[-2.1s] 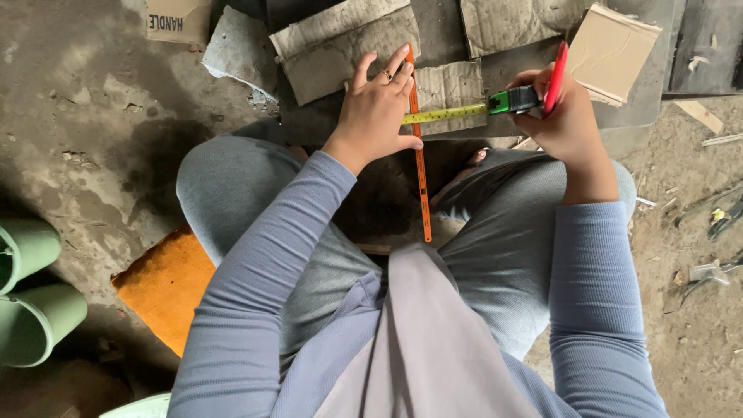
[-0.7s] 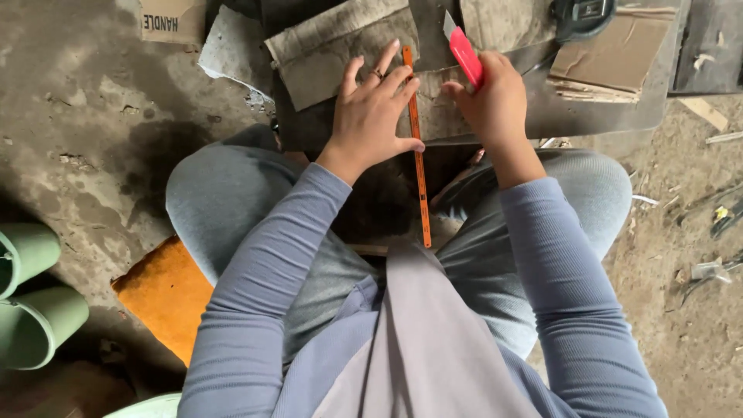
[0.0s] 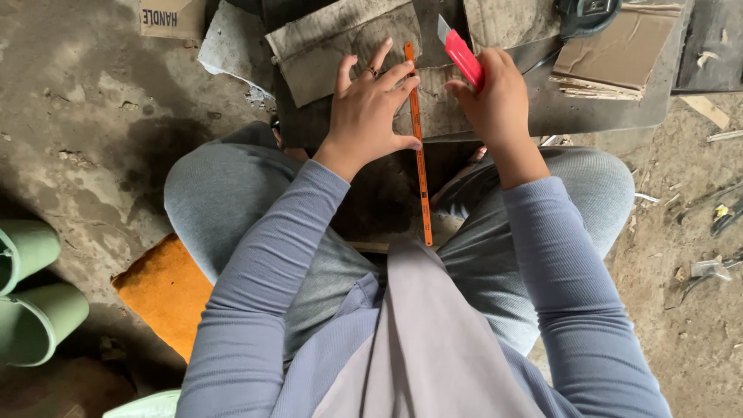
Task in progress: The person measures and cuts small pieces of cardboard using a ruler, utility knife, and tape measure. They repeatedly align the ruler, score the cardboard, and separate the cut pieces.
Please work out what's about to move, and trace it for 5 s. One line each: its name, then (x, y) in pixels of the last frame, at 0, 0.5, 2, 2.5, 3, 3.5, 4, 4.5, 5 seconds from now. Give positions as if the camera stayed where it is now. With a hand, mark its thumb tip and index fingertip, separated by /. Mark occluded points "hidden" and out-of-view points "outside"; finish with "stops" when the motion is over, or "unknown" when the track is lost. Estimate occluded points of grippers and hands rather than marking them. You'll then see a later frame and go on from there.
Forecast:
red utility knife: (462, 56) (457, 96) (422, 102) (420, 100) (421, 101) (422, 107) (422, 116) (421, 124) (427, 143)
right hand: (447, 85)/(482, 81) (451, 146)/(479, 117) (419, 137)/(428, 95) (415, 145)/(428, 101) (412, 145)/(426, 98) (425, 152)/(433, 112) (429, 160)/(431, 119) (431, 171)/(430, 130) (434, 194)/(437, 149)

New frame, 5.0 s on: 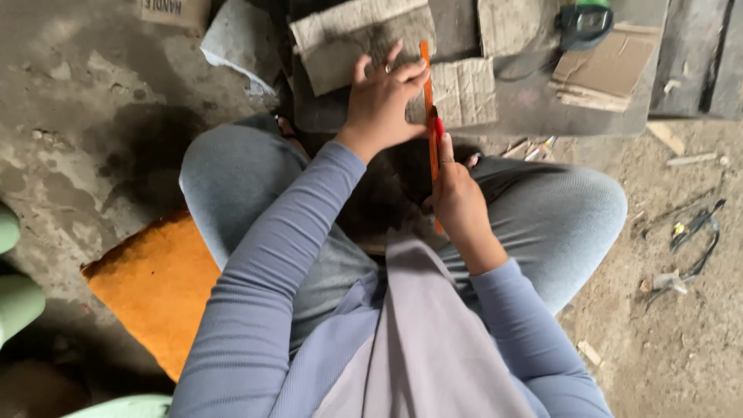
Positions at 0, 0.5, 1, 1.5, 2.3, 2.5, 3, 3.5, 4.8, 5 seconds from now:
red utility knife: (438, 131) (446, 148) (439, 88) (441, 142) (502, 83) (514, 73) (449, 51) (496, 70) (441, 86) (438, 85)
small creased cardboard piece: (463, 93) (463, 93) (463, 93) (463, 93) (463, 93) (463, 92) (438, 71) (460, 94) (465, 91) (465, 91)
left hand: (429, 130)/(428, 73) (429, 135)/(428, 74) (428, 136)/(428, 74) (432, 135)/(427, 73) (423, 142)/(427, 71) (420, 142)/(427, 73) (423, 142)/(428, 77) (420, 140)/(426, 74) (434, 133)/(420, 72) (433, 131)/(419, 71)
right hand: (441, 182)/(448, 137) (450, 189)/(451, 138) (439, 128)/(444, 86) (444, 188)/(448, 140) (503, 115)/(508, 99) (485, 97)/(506, 93) (434, 79)/(441, 89) (482, 91)/(482, 99) (445, 126)/(445, 91) (442, 127)/(444, 89)

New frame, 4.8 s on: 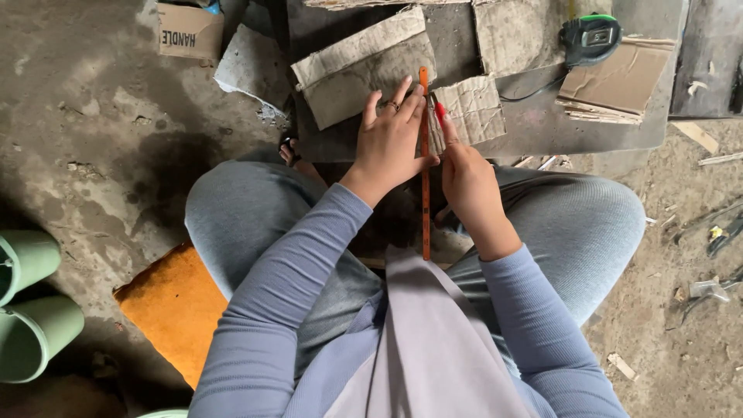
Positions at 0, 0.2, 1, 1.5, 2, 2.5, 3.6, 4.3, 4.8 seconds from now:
red utility knife: (441, 116) (438, 115) (441, 131) (448, 163) (435, 120) (440, 140) (460, 191) (462, 117) (513, 122)
right hand: (448, 154)/(446, 121) (444, 155)/(444, 119) (453, 173)/(445, 136) (459, 207)/(453, 164) (444, 153)/(437, 111) (448, 177)/(442, 135) (461, 221)/(466, 178) (460, 156)/(464, 108) (481, 139)/(512, 130)

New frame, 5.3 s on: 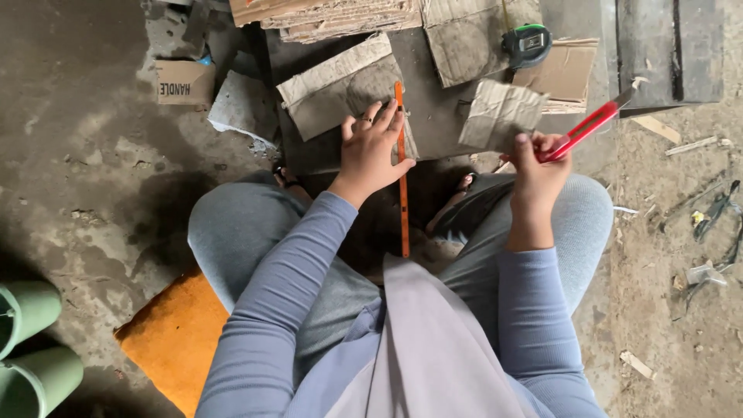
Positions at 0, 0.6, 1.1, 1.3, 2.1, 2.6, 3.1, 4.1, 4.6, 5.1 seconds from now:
red utility knife: (583, 129) (541, 133) (505, 131) (481, 127) (435, 119) (661, 80) (647, 26) (616, 6) (563, 54) (593, 28)
orange hacksaw blade ruler: (402, 170) (390, 154) (394, 161) (365, 156) (365, 136) (426, 123) (453, 113) (524, 89) (389, 87) (415, 110)
small creased cardboard piece: (503, 117) (462, 131) (432, 135) (415, 133) (388, 129) (560, 71) (555, 57) (560, 52) (530, 96) (544, 68)
small cardboard offcut: (397, 137) (381, 127) (377, 126) (363, 129) hidden hidden hidden hidden hidden hidden
stack of cardboard squares: (560, 74) (560, 74) (560, 74) (560, 74) (560, 74) (560, 74) (560, 74) (568, 56) (545, 79) (542, 70)
left hand: (411, 163)/(400, 118) (395, 170)/(385, 117) (394, 166)/(385, 165) (371, 168)/(358, 165) (378, 147)/(365, 140) (446, 138)/(432, 134) (465, 128)/(458, 127) (540, 94)/(520, 100) (400, 96)/(397, 97) (425, 116)/(415, 122)
right hand: (524, 134)/(543, 150) (486, 141)/(505, 154) (454, 142)/(475, 154) (437, 142)/(455, 153) (408, 142)/(417, 138) (589, 92)/(612, 108) (579, 68)/(608, 70) (564, 56)/(602, 44) (549, 99)/(564, 81) (557, 70)/(587, 57)

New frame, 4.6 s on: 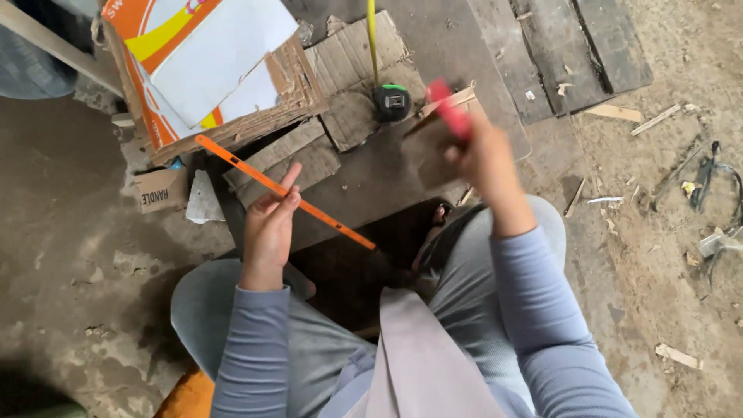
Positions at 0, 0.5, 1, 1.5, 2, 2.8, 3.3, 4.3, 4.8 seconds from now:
red utility knife: (450, 111) (478, 77) (449, 91) (455, 60) (355, 149) (288, 182) (330, 167) (362, 243) (362, 242)
orange hacksaw blade ruler: (287, 193) (317, 205) (334, 205) (334, 206) (275, 224) (278, 227) (322, 212) (329, 219) (328, 219)
small creased cardboard piece: (437, 151) (450, 118) (440, 119) (456, 87) (470, 78) stops
stained folded cardboard rectangle: (283, 163) (283, 163) (283, 163) (283, 163) (283, 163) (308, 204) (332, 198) stops
stack of cardboard squares: (441, 137) (447, 121) (445, 119) (463, 84) (469, 80) stops
left hand: (302, 195)/(295, 200) (329, 207)/(320, 215) (343, 205)/(332, 216) (346, 208)/(337, 218) (287, 218)/(280, 226) (278, 223)/(276, 225) (322, 211)/(315, 211) (330, 228)/(313, 184) (334, 227)/(317, 186)
right hand: (451, 152)/(461, 133) (460, 118)/(482, 101) (413, 150)/(474, 113) (437, 122)/(487, 74) (367, 162)/(366, 147) (305, 194)/(300, 179) (334, 187)/(338, 175) (344, 267)/(356, 273) (346, 265)/(356, 272)

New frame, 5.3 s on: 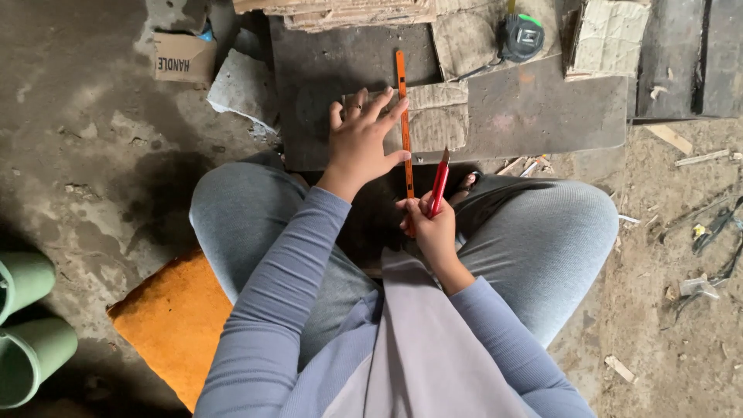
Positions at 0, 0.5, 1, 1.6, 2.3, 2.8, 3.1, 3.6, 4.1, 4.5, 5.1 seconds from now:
red utility knife: (440, 185) (441, 186) (431, 183) (553, 11) (655, 119) (535, 104) (532, 98) (531, 89) stops
green and black tape measure: (521, 37) (521, 37) (521, 37) (517, 29) (582, 153) (496, 132) (497, 126) (497, 117) stops
left hand: (410, 157)/(406, 104) (411, 159)/(407, 107) (410, 160)/(407, 106) (404, 150)/(419, 84) (371, 89)/(421, 59) (387, 125)/(420, 56) (367, 111)/(439, 67) (376, 93)/(435, 71) (424, 153)/(404, 96) (413, 155)/(405, 94) (411, 155)/(402, 95)
right hand: (408, 200)/(418, 210) (411, 203)/(422, 215) (419, 201)/(419, 194) (501, 37)/(548, 33) (571, 172)/(585, 139) (488, 146)/(523, 134) (488, 142)/(507, 126) (497, 134)/(499, 112) (497, 131)/(499, 106) (498, 130)/(496, 105) (497, 130)/(506, 109)

